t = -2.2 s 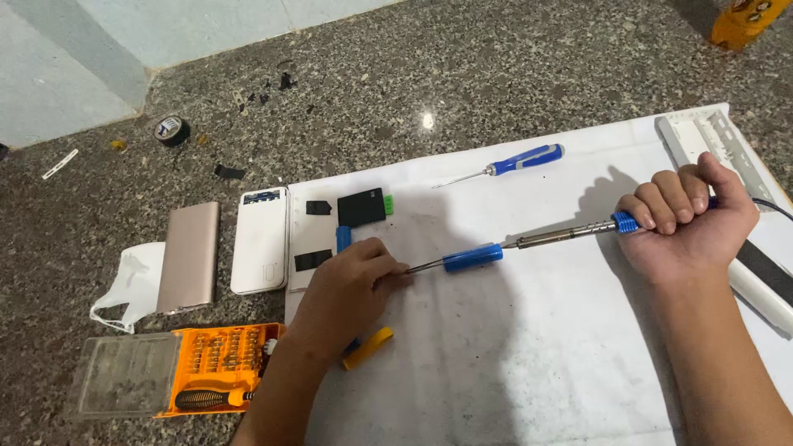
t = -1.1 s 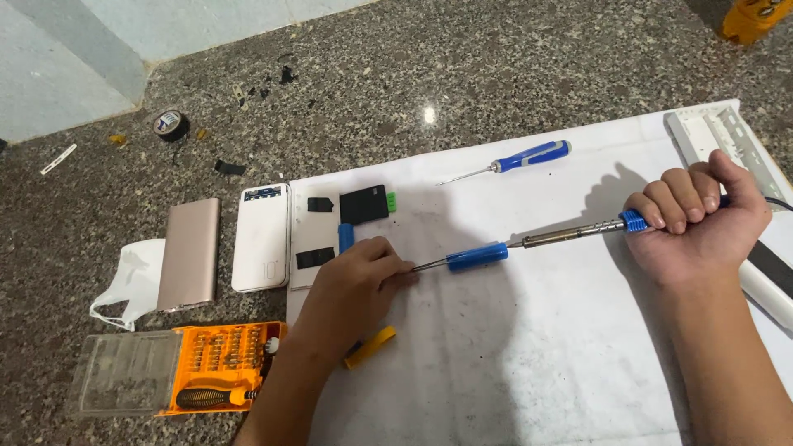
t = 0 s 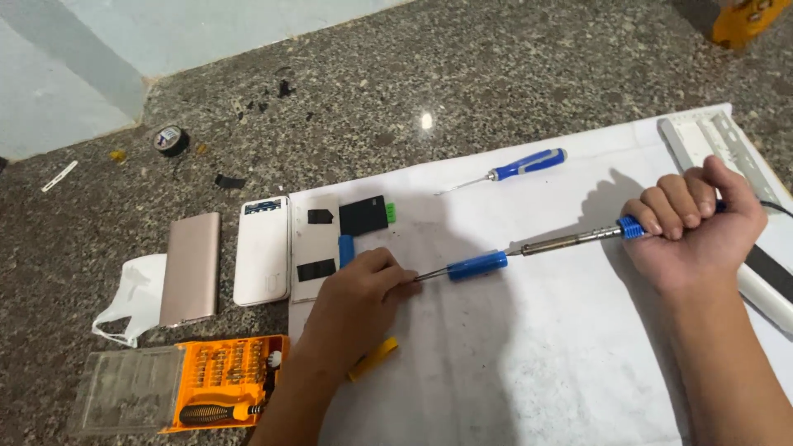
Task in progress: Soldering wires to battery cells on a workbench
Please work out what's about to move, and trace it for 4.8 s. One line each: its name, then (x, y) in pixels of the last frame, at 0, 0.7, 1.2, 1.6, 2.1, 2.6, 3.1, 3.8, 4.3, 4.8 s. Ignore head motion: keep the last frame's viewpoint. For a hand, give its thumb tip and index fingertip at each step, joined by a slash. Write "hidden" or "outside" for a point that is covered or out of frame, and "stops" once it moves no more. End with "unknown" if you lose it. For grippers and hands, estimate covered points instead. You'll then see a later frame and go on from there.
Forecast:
soldering iron with blue handle: (621, 229) (623, 230) (622, 232) (624, 233) (626, 233) (655, 233) (655, 267) (616, 263) (622, 259) (628, 257)
left hand: (413, 284)/(415, 276) (414, 282)/(411, 273) (414, 279)/(410, 282) (414, 281)/(407, 283) (414, 281)/(411, 279) (412, 282)/(414, 278) (416, 284)/(417, 269) (508, 285)/(470, 234) (354, 146)/(341, 136) (352, 174)/(343, 168)
right hand: (705, 164)/(708, 214) (709, 168)/(709, 216) (706, 171)/(709, 219) (715, 168)/(712, 221) (716, 176)/(712, 220) (750, 158)/(749, 213) (738, 187)/(747, 232) (693, 200)/(693, 241) (682, 201)/(685, 235) (698, 191)/(704, 230)

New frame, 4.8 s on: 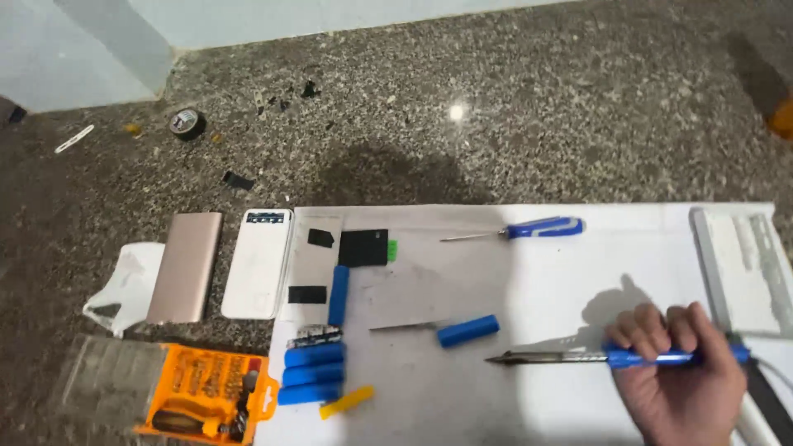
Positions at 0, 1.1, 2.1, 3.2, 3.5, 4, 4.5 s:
soldering iron with blue handle: (608, 357) (588, 346) (605, 332) (607, 318) stops
right hand: (694, 309)/(691, 352) (664, 281)/(635, 324) (703, 283)/(696, 334) (691, 266)/(689, 312) (694, 276)/(688, 321) stops

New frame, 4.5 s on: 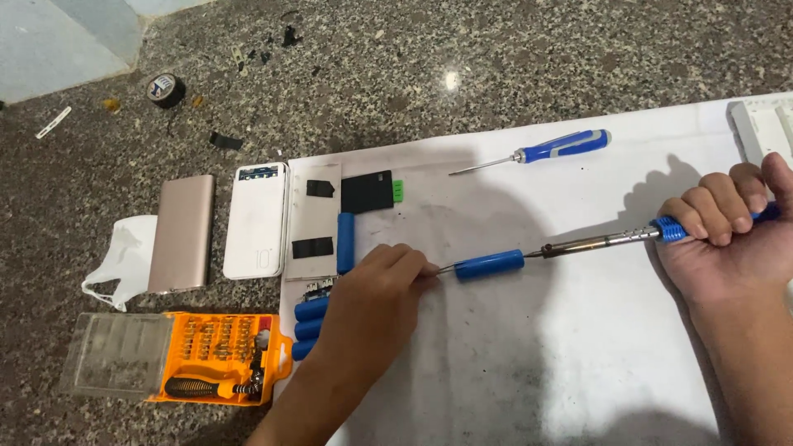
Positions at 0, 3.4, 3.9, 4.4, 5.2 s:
blue battery cell with metal strip: (489, 264) hidden (336, 363) stops
yellow tape strip: hidden (384, 369) (381, 384) stops
left hand: (427, 277)/(428, 277) (329, 359)/(371, 355) (347, 376)/(373, 362) (371, 376)/(367, 343) (356, 261)/(346, 211)

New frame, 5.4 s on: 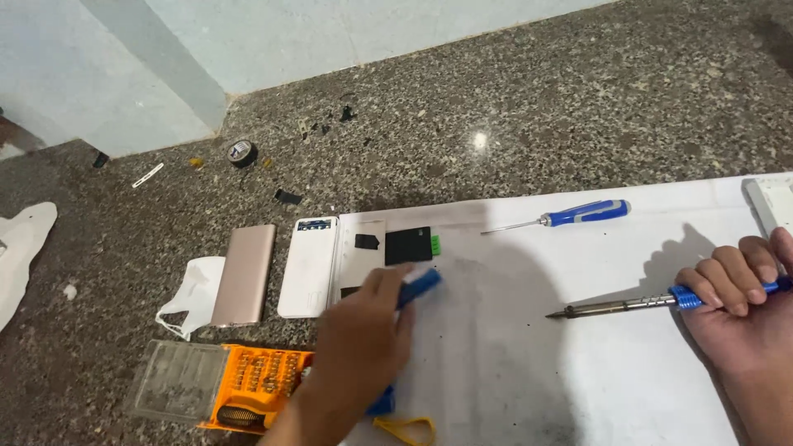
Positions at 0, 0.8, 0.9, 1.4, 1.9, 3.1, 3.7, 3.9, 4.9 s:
soldering iron with blue handle: (674, 299) (639, 303) (636, 303) (638, 302) stops
blue battery cell: (415, 289) (480, 330) (481, 330) stops
left hand: (412, 308)/(412, 265) (466, 338)/(476, 319) (464, 337)/(475, 320) (461, 337)/(480, 313) (461, 337)/(485, 314) (434, 336)/(452, 308) (430, 333)/(448, 311) (423, 335)/(449, 316) (425, 336)/(451, 318)
right hand: (778, 234)/(772, 285) (747, 230)/(738, 292) (739, 230)/(733, 291) (740, 229)/(733, 289) (749, 229)/(742, 290) stops

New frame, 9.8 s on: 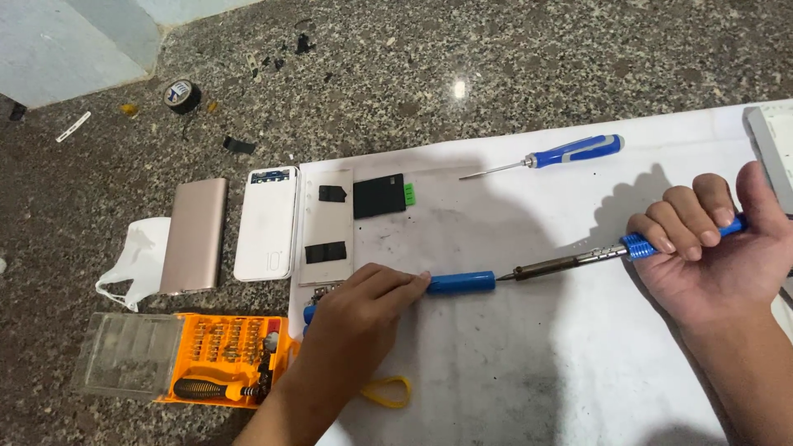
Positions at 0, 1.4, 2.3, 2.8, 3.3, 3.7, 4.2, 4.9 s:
left hand: (395, 295)/(425, 277) (394, 298)/(427, 277) (397, 296)/(428, 275) (398, 293)/(425, 276) (399, 296)/(426, 275) (408, 294)/(426, 272) (418, 299)/(426, 267) (431, 298)/(428, 267)

